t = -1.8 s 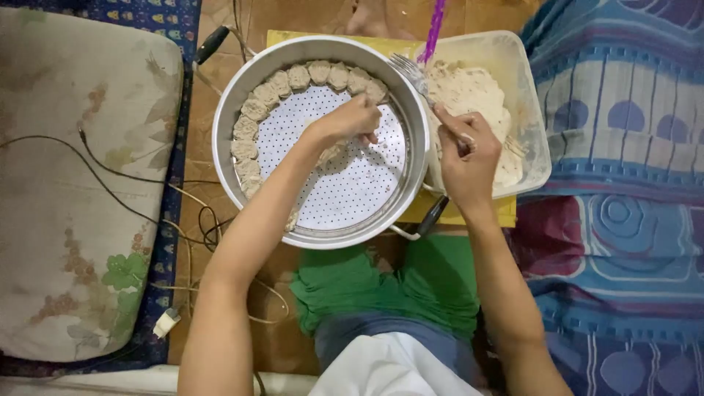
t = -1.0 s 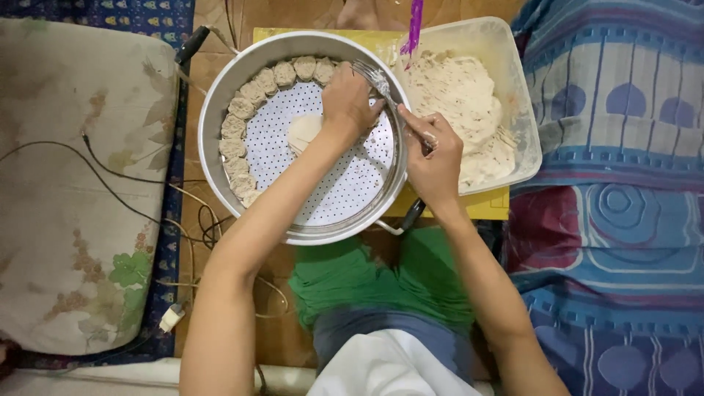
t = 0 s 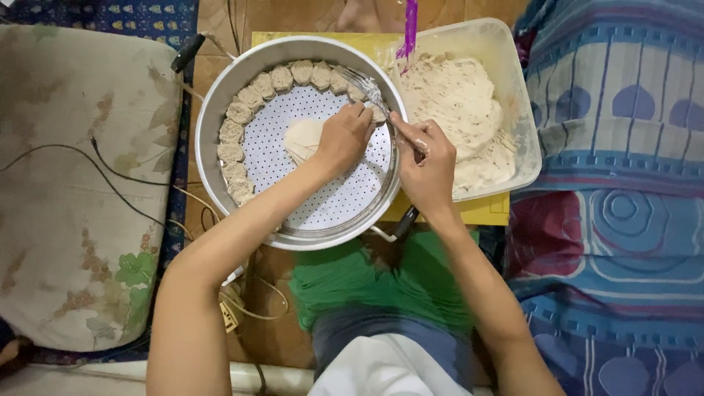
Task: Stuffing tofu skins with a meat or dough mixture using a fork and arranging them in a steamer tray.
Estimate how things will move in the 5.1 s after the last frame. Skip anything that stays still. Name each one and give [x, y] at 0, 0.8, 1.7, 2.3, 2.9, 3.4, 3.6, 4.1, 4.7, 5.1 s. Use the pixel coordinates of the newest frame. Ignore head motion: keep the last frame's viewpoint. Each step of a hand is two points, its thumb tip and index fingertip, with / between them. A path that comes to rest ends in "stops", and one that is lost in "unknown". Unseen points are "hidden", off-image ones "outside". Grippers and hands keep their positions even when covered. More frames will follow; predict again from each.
metal fork: [382, 106] [402, 134] [394, 119] [381, 127] [390, 125] [501, 127] [495, 136] [492, 139] [484, 141] [480, 134]
square tofu skin: hidden hidden hidden [313, 135] [299, 118] [367, 87] [375, 129] [376, 126] [366, 119] [356, 121]
left hand: [371, 125]/[367, 124] [365, 95]/[353, 70] [346, 113]/[341, 102] [310, 147]/[307, 131] [308, 119]/[309, 110] [350, 97]/[355, 91] [350, 106]/[348, 107] [377, 125]/[361, 114] [366, 103]/[371, 100] [363, 101]/[371, 92]
right hand: [403, 135]/[394, 111] [435, 155]/[411, 135] [405, 139]/[406, 139] [405, 155]/[392, 139] [416, 153]/[397, 130] [515, 139]/[518, 127] [515, 146]/[514, 138] [510, 148]/[509, 138] [523, 143]/[519, 153] [520, 135]/[517, 145]

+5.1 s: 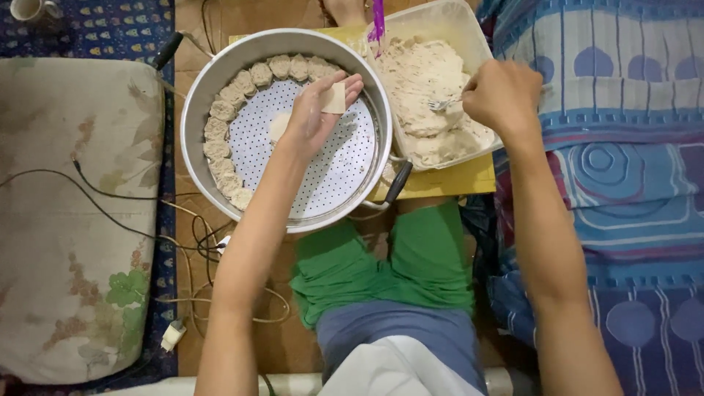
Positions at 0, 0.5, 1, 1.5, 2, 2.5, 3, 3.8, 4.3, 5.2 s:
metal fork: [452, 101] [459, 99] [425, 84] [374, 105] [390, 101] [463, 112] [379, 112] [383, 109] [454, 117] [440, 110]
left hand: [338, 77]/[345, 73] [342, 80]/[350, 76] [323, 66]/[353, 64] [338, 84]/[349, 61] [327, 83]/[325, 58] [332, 78]/[341, 70] [340, 90]/[340, 61] [333, 90]/[340, 64] [336, 100]/[344, 70] [338, 94]/[345, 66]
right hand: [489, 98]/[488, 105] [468, 98]/[467, 103] [440, 98]/[435, 85] [404, 125]/[384, 114] [432, 122]/[405, 112] [478, 113]/[488, 120] [399, 118]/[395, 111] [404, 115]/[401, 116] [485, 109]/[486, 129] [458, 110]/[459, 112]

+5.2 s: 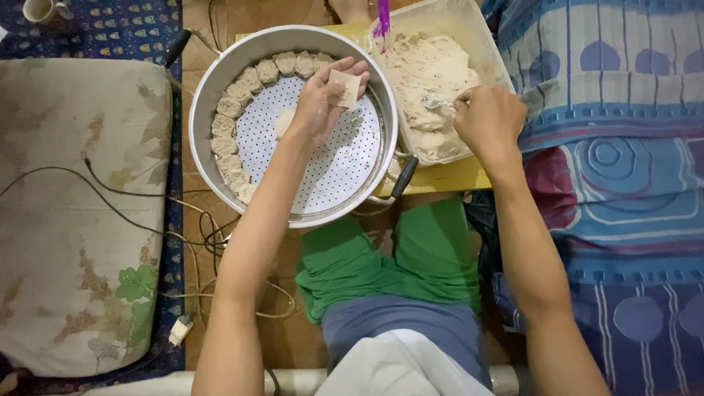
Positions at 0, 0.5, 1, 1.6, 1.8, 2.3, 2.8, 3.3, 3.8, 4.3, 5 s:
metal fork: [445, 105] [451, 92] [379, 98] [387, 99] [388, 94] [448, 75] [454, 94] [454, 92] [416, 81] [384, 100] [390, 100]
left hand: [344, 89]/[352, 61] [336, 72]/[350, 57] [342, 72]/[358, 61] [347, 73]/[349, 54] [345, 78]/[347, 53] [338, 74]/[353, 61] [349, 84]/[353, 61] [347, 83]/[355, 61] [335, 65]/[356, 61] [345, 75]/[354, 58] [344, 75]/[347, 53]
right hand: [464, 104]/[465, 107] [463, 98]/[462, 97] [413, 117]/[390, 105] [418, 119]/[399, 110] [424, 114]/[401, 104] [477, 94]/[459, 80] [488, 92]/[487, 105] [472, 98]/[471, 110] [433, 95]/[425, 84] [417, 123]/[394, 107] [422, 117]/[401, 110]

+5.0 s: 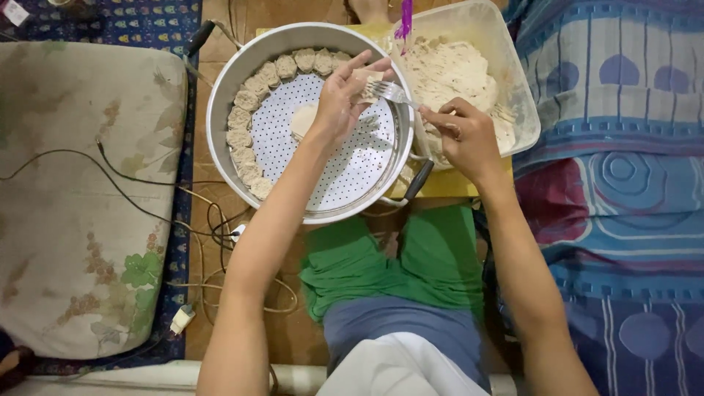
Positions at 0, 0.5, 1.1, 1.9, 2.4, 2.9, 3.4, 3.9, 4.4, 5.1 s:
metal fork: [409, 102] [453, 83] [472, 95] [475, 97] [461, 88] [405, 102] stops
left hand: [366, 75]/[370, 53] [362, 77]/[375, 62] [370, 84]/[378, 65] [374, 83]/[372, 54] [364, 64]/[380, 55] [369, 76]/[377, 52] [365, 75]/[365, 43] [362, 74]/[359, 42] [356, 71]/[375, 55] [356, 71]/[364, 52]
right hand: [440, 121]/[420, 113] [480, 105]/[463, 90] [503, 90]/[504, 101] [489, 104]/[488, 100] [474, 101]/[474, 94] [440, 128]/[415, 109] [439, 129]/[417, 112] [444, 124]/[419, 112] [447, 121]/[422, 110] [440, 122]/[415, 111]

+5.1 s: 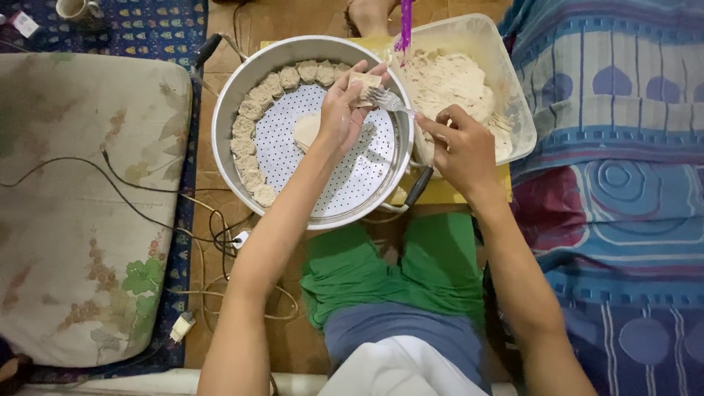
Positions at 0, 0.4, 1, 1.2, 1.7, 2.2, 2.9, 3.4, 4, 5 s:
metal fork: [406, 109] [417, 100] [474, 101] [474, 100] [477, 98] [438, 95] [457, 101] [456, 118] [493, 101] [480, 98]
square tofu skin: [365, 88] [367, 91] [367, 95] [367, 95] [367, 99] [370, 98] [353, 89] [367, 95] [368, 97] [372, 102]
left hand: [358, 82]/[366, 63] [359, 82]/[365, 65] [368, 91]/[371, 68] [368, 85]/[376, 70] [369, 83]/[376, 68] [360, 75]/[384, 67] [355, 80]/[355, 58] [367, 81]/[376, 70] [371, 87]/[378, 71] [370, 83]/[384, 76]
right hand: [439, 131]/[415, 120] [449, 127]/[432, 112] [486, 101]/[501, 105] [495, 101]/[501, 102] [494, 106]/[488, 98] [460, 115]/[449, 96] [477, 124]/[465, 106] [479, 138]/[463, 123] [522, 101]/[529, 107] [495, 99]/[489, 98]

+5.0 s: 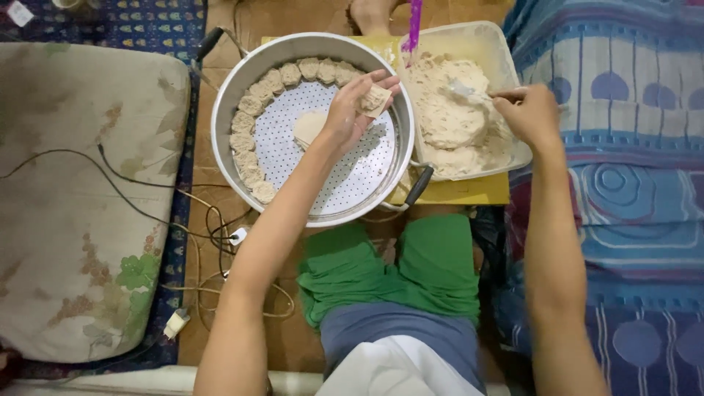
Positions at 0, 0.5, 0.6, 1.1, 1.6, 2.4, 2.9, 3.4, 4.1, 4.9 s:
metal fork: [482, 98] [410, 108] [405, 115] [418, 115] [415, 116] [400, 111] [417, 110] [480, 102] [479, 100] [453, 97]
square tofu skin: [374, 99] [376, 97] [375, 96] [370, 91] [368, 89] [365, 82] [371, 89] [371, 94] stops
left hand: [373, 80]/[387, 73] [365, 72]/[393, 71] [372, 80]/[390, 69] [369, 82]/[375, 63] [369, 84]/[378, 61] [363, 78]/[363, 53] [371, 86]/[370, 65] [373, 84]/[374, 65] [386, 99]/[372, 63] [366, 72]/[380, 60]
right hand: [497, 99]/[491, 98] [439, 133]/[423, 116] [430, 141]/[415, 124] [445, 136]/[427, 126] [441, 137]/[421, 124] [434, 138]/[410, 120] [455, 131]/[437, 114] [509, 97]/[513, 103] [495, 103]/[490, 105] [464, 113]/[460, 102]

